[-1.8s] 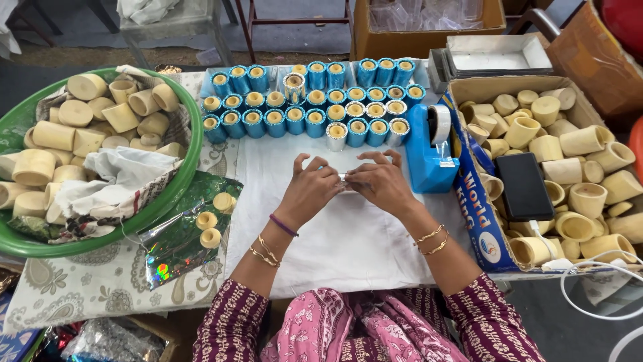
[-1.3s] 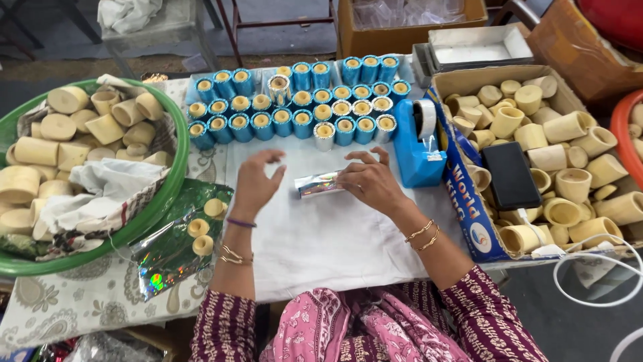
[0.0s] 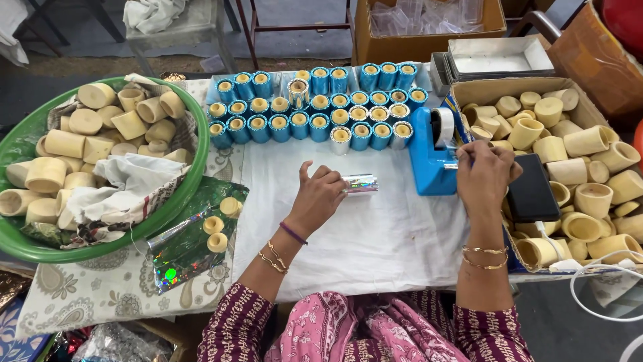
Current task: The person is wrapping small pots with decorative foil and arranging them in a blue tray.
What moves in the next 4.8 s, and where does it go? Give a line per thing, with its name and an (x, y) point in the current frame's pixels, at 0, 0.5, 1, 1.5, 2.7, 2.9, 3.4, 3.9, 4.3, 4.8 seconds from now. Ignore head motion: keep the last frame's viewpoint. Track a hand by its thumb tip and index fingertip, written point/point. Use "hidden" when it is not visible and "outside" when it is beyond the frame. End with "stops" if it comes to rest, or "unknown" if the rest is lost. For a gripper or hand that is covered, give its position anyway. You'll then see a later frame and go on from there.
silver foil-wrapped pot: (356, 184) (355, 184) (346, 184) (345, 185) (345, 168) (369, 165) (343, 178) stops
left hand: (346, 194)/(347, 188) (345, 193)/(346, 187) (346, 195)/(348, 169) (344, 194)/(346, 167) (337, 185)/(324, 147) (333, 186)/(309, 146) (338, 180)/(334, 178) (338, 180)/(338, 175) (345, 190)/(344, 165) (347, 187)/(341, 166)
right hand: (455, 154)/(459, 154) (454, 175)/(468, 158) (354, 182)/(365, 168) (352, 182)/(366, 163) (350, 190)/(350, 161) (356, 187)/(365, 152) (342, 198)/(348, 171) (342, 199)/(341, 181) (346, 200)/(336, 179) (349, 184)/(351, 175)

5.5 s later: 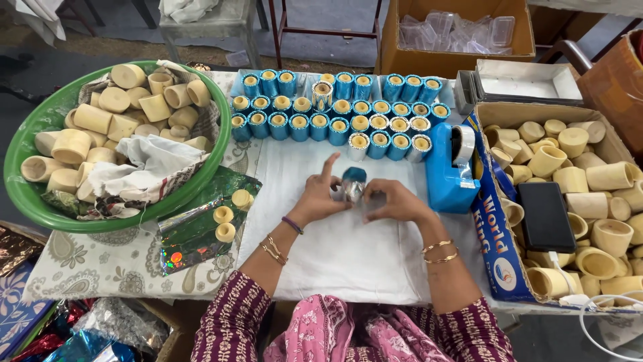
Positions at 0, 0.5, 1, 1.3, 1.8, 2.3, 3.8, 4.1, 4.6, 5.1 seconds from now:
left hand: (353, 204)/(336, 151) (360, 198)/(353, 167) (351, 186)/(343, 158) (348, 182)/(333, 162) (351, 186)/(351, 171) (351, 186)/(351, 181) (347, 203)/(353, 195) stops
right hand: (364, 212)/(371, 196) (357, 204)/(363, 183) (360, 188)/(365, 181) (359, 186)/(363, 181) (359, 187)/(367, 174) (358, 186)/(359, 174) (474, 170)/(479, 173) (471, 173)/(477, 176) (474, 182)/(491, 167) (471, 187)/(489, 175)

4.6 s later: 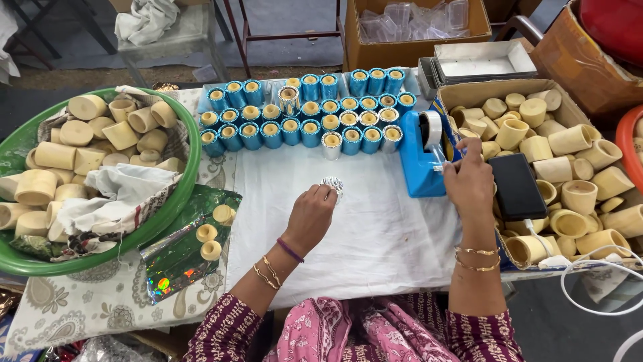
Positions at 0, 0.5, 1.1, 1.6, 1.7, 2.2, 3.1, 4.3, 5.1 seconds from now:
silver foil-wrapped pot: (331, 189) (332, 188) (330, 190) (330, 187) (331, 187) (329, 187) (330, 186) (316, 183) (327, 186)
left hand: (329, 202)/(332, 195) (328, 202)/(332, 192) (331, 204)/(334, 193) (326, 207)/(335, 190) (325, 207)/(334, 191) (328, 205)/(334, 192) (335, 199)/(333, 193) (326, 188)/(319, 167) (306, 175)/(315, 170)
right hand: (446, 164)/(459, 148) (444, 169)/(458, 155) (342, 187)/(343, 174) (335, 182)/(333, 169) (335, 181)/(335, 168) (332, 182)/(330, 169) (337, 183)/(351, 163) (327, 199)/(326, 176) (327, 199)/(330, 173)

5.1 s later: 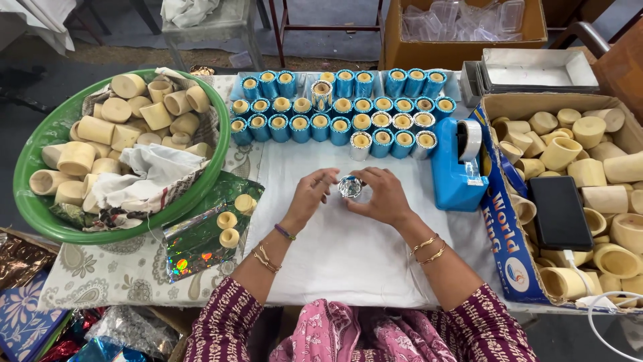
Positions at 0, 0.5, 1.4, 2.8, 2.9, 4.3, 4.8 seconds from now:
silver foil-wrapped pot: (349, 188) (345, 193) (345, 197) (352, 197) (352, 196) (333, 158) (342, 146)
small wooden lid: (245, 204) (245, 204) (247, 202) (352, 194) (352, 193) (336, 154) (342, 141)
left hand: (329, 175)/(338, 170) (341, 183)/(345, 183) (246, 204)/(243, 192) (346, 204)/(349, 195) (345, 206)/(349, 196) (338, 166)/(330, 143) (343, 157)/(330, 132)
right hand: (347, 201)/(353, 175) (348, 208)/(346, 191) (343, 209)/(351, 182) (347, 211)/(353, 183) (348, 211)/(352, 181) (358, 203)/(359, 162) (357, 200)/(356, 176)

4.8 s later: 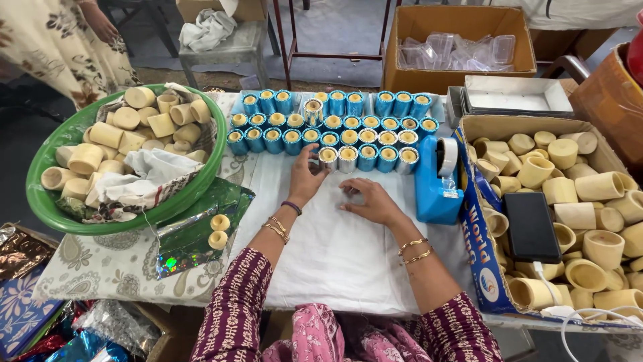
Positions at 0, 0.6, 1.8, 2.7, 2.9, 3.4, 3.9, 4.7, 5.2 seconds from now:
bare wooden pot: hidden hidden (322, 211) (342, 197) (342, 195) (342, 191) (330, 196) (330, 195) (365, 188)
white wiping cloth: (148, 177) (148, 177) (148, 177) (239, 138) (370, 214) (319, 188) (315, 182) (323, 212) (351, 203)
left hand: (331, 170)/(319, 146) (165, 138)/(153, 113) (317, 218)/(315, 203) (242, 142)/(228, 132) (343, 197)/(347, 176) (343, 195)/(339, 178) (323, 187)/(331, 178) (314, 180)/(313, 176) (354, 202)/(347, 188)
right hand: (340, 209)/(340, 187) (339, 213)/(339, 196) (324, 231)/(322, 183) (337, 197)/(342, 193) (353, 179)/(349, 182) (342, 197)/(345, 194) (326, 211)/(330, 197) (330, 205)/(331, 189) (364, 177)/(359, 177)

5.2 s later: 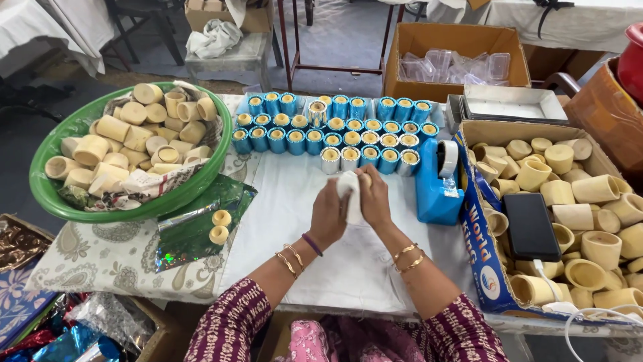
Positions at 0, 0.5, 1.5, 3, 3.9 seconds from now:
bare wooden pot: (363, 183) (360, 185) (355, 188) (338, 194) (357, 181)
white wiping cloth: (350, 195) (373, 201) (347, 184) (322, 176) (330, 185)
left hand: (353, 195)/(346, 182) (359, 205)/(359, 189) (362, 198)/(361, 179) (317, 166)/(329, 178) (321, 177)/(318, 170)
right hand: (362, 173)/(357, 174) (363, 175)/(362, 173) (361, 182)/(356, 174) (331, 196)/(332, 175) (352, 190)/(362, 174)

